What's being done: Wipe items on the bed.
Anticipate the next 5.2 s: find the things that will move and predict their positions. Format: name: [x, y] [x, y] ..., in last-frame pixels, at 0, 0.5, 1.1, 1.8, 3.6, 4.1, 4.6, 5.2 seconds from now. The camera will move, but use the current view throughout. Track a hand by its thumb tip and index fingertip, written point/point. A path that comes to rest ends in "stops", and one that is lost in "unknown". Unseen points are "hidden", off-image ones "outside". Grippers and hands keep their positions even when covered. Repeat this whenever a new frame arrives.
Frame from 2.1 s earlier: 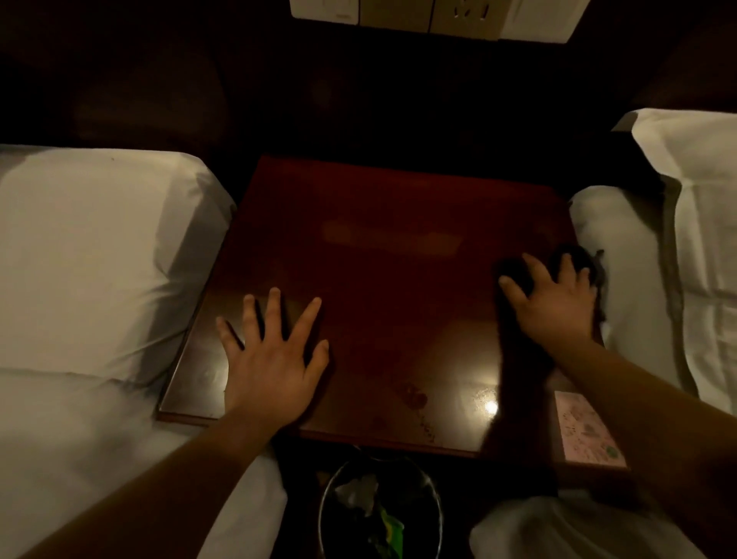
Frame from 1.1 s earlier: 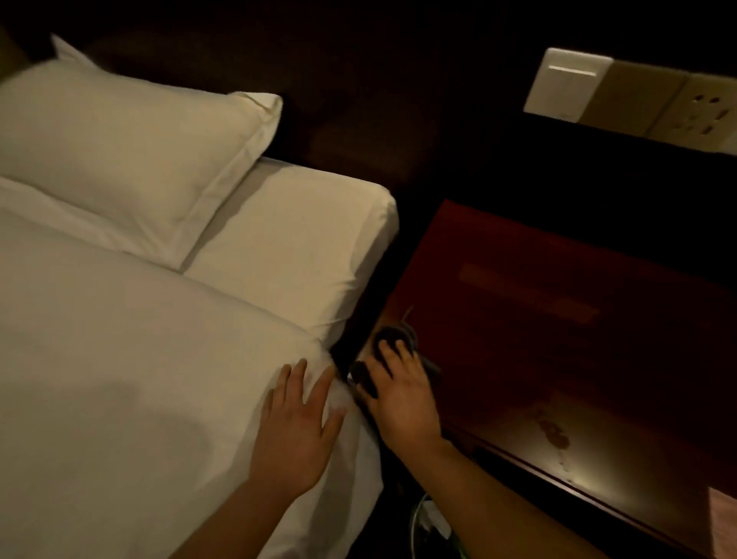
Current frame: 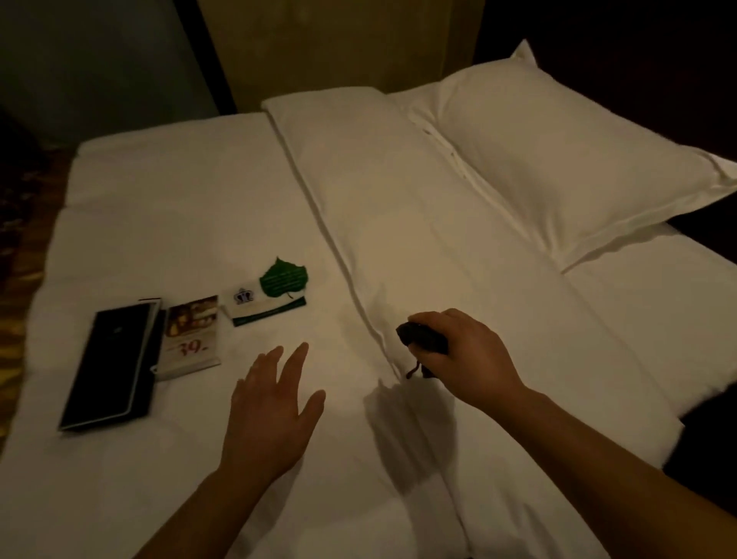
dark cleaning cloth: [426, 345] [293, 326] [296, 278] [281, 303] hidden hidden hidden [277, 319]
white card with green leaf: [267, 295] [267, 295] [264, 294] [237, 310] hidden hidden hidden [226, 297]
left hand: [320, 388]/[300, 342] [208, 358]/[207, 343] [226, 289]/[235, 291] [193, 304]/[213, 307] unknown
right hand: [414, 345]/[409, 316] [278, 314]/[279, 297] [285, 253]/[283, 246] [278, 298]/[277, 277] unknown

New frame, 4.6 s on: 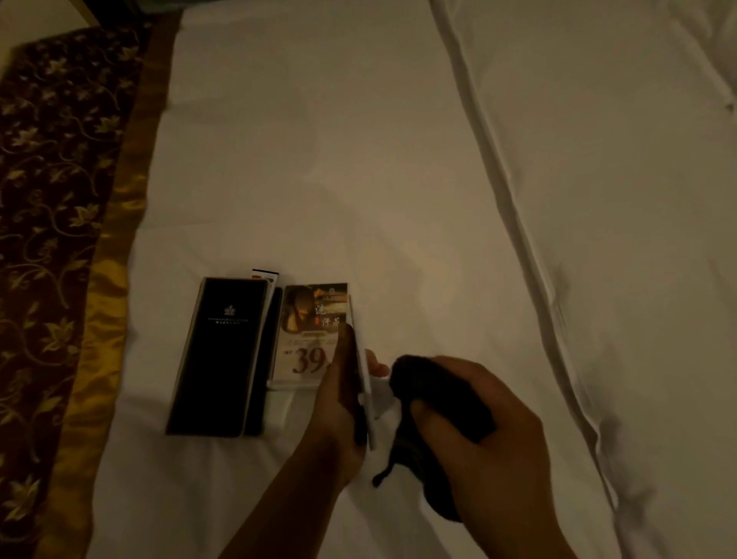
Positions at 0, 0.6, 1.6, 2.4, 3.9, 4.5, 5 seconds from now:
dark cleaning cloth: hidden [475, 407] [477, 404] [348, 403] [375, 351] [403, 399] [385, 346]
white card with green leaf: hidden [431, 384] [454, 339] stops
acrylic sign stand printed 39: [311, 337] [311, 337] [313, 333] [356, 332] [378, 402] [352, 374] [336, 394]

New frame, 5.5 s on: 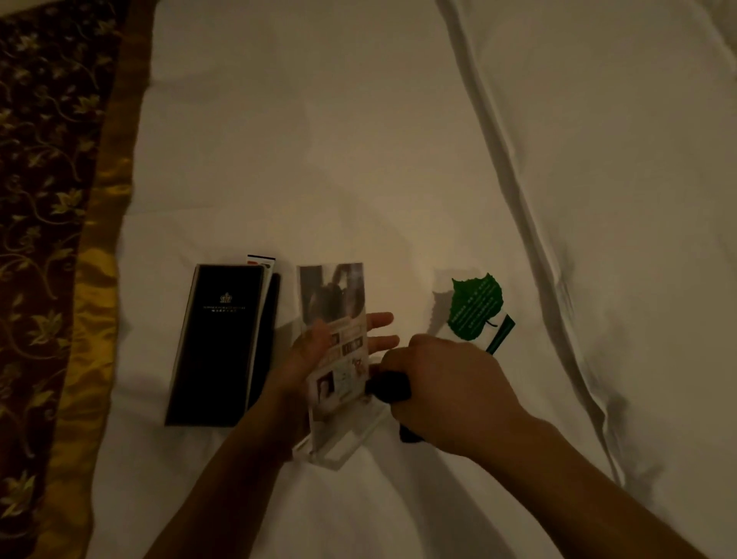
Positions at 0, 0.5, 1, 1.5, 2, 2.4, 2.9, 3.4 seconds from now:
dark cleaning cloth: [396, 392] [440, 377] [465, 368] [387, 392] [336, 395] [266, 325] [238, 356] [281, 381]
acrylic sign stand printed 39: [336, 360] [319, 342] [386, 315] [375, 317] stops
black leather folder: [219, 345] [219, 345] [219, 345] [222, 344] [217, 369] [212, 415] [239, 434] [242, 408]
white remote control: [261, 262] [261, 262] [261, 262] [261, 262] [250, 270] [275, 282] [310, 299] [308, 294]
left hand: [344, 323]/[389, 311] [325, 289]/[353, 298] [356, 288]/[349, 272] [245, 344]/[199, 333] [206, 346]/[212, 354] [209, 380]/[219, 374] [203, 388]/[246, 378] [212, 372]/[258, 360]
right hand: [382, 388]/[366, 368] [429, 376]/[409, 347] [462, 375]/[440, 334] [382, 391]/[358, 361] [337, 395]/[309, 363] [254, 332]/[242, 295] [215, 357]/[198, 312] [281, 379]/[264, 339]

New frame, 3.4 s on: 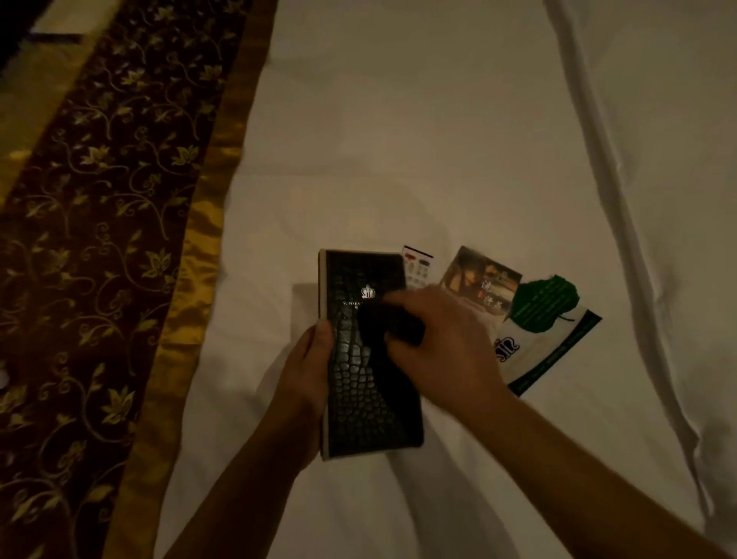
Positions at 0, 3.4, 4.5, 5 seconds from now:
dark cleaning cloth: [389, 340] [463, 439] [529, 416] [633, 466]
black leather folder: [368, 353] [364, 373] [363, 369] [367, 368]
white remote control: [417, 266] hidden [358, 279] [362, 280]
left hand: [325, 321]/[356, 322] [381, 360]/[396, 357] [383, 372]/[350, 336] [514, 353]/[492, 364]
right hand: [390, 338]/[378, 299] [453, 428]/[442, 387] [512, 403]/[513, 360] [612, 454]/[614, 408]

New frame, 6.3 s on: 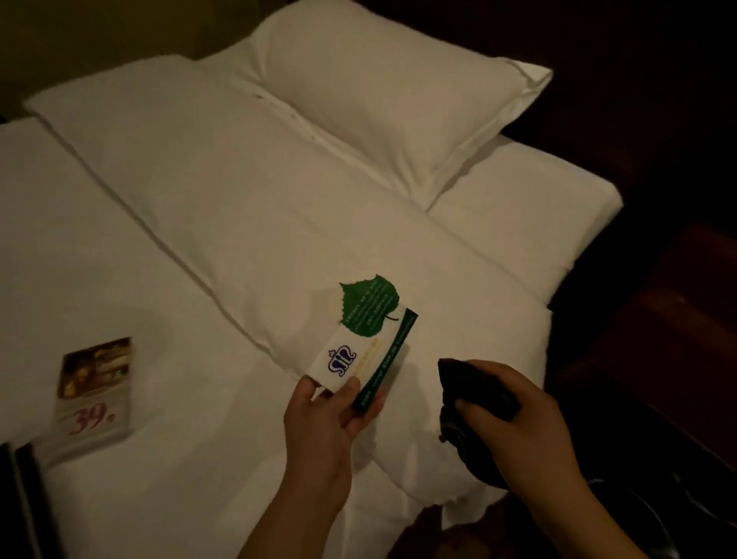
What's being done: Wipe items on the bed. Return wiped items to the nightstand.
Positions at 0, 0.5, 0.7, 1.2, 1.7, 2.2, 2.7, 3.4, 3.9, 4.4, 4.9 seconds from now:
dark cleaning cloth: [473, 415] [699, 455] outside outside outside outside outside stops
white card with green leaf: [364, 342] [550, 351] [634, 362] outside outside outside outside outside stops
left hand: [358, 385]/[346, 360] [546, 394]/[534, 363] [639, 403]/[620, 373] outside outside outside outside [716, 347]/[689, 316] outside/[715, 303] [724, 342]/[702, 299] [628, 360]/[596, 311]
right hand: [458, 403]/[454, 369] [695, 447]/[727, 419] outside outside outside outside outside outside outside outside [699, 365]/[690, 340]

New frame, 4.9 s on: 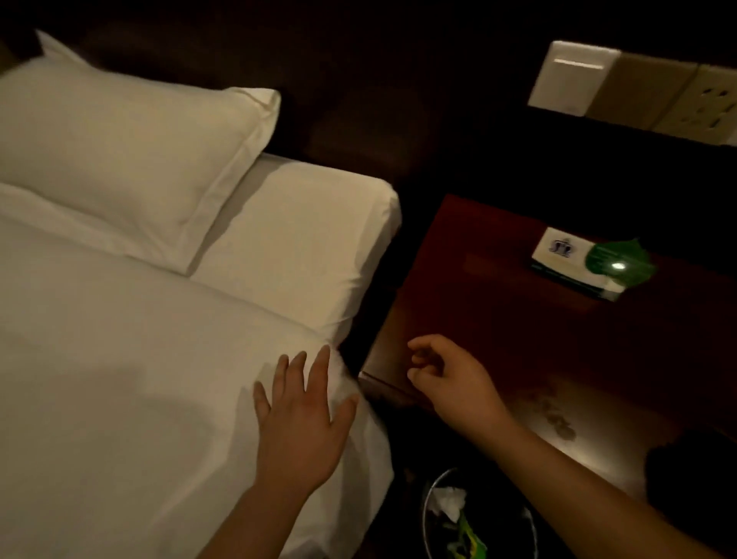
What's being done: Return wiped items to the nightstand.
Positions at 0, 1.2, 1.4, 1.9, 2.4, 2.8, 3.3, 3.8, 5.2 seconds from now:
acrylic sign stand printed 39: hidden outside outside outside outside outside outside outside [527, 365]
black leather folder: hidden outside outside outside outside outside outside outside [388, 406]
white remote control: hidden outside outside outside outside outside outside outside [432, 323]
left hand: [349, 390]/[320, 343] outside outside outside outside outside outside outside [387, 400]/[382, 368]
right hand: [414, 369]/[407, 344] outside outside outside outside outside outside outside [540, 404]/[537, 400]

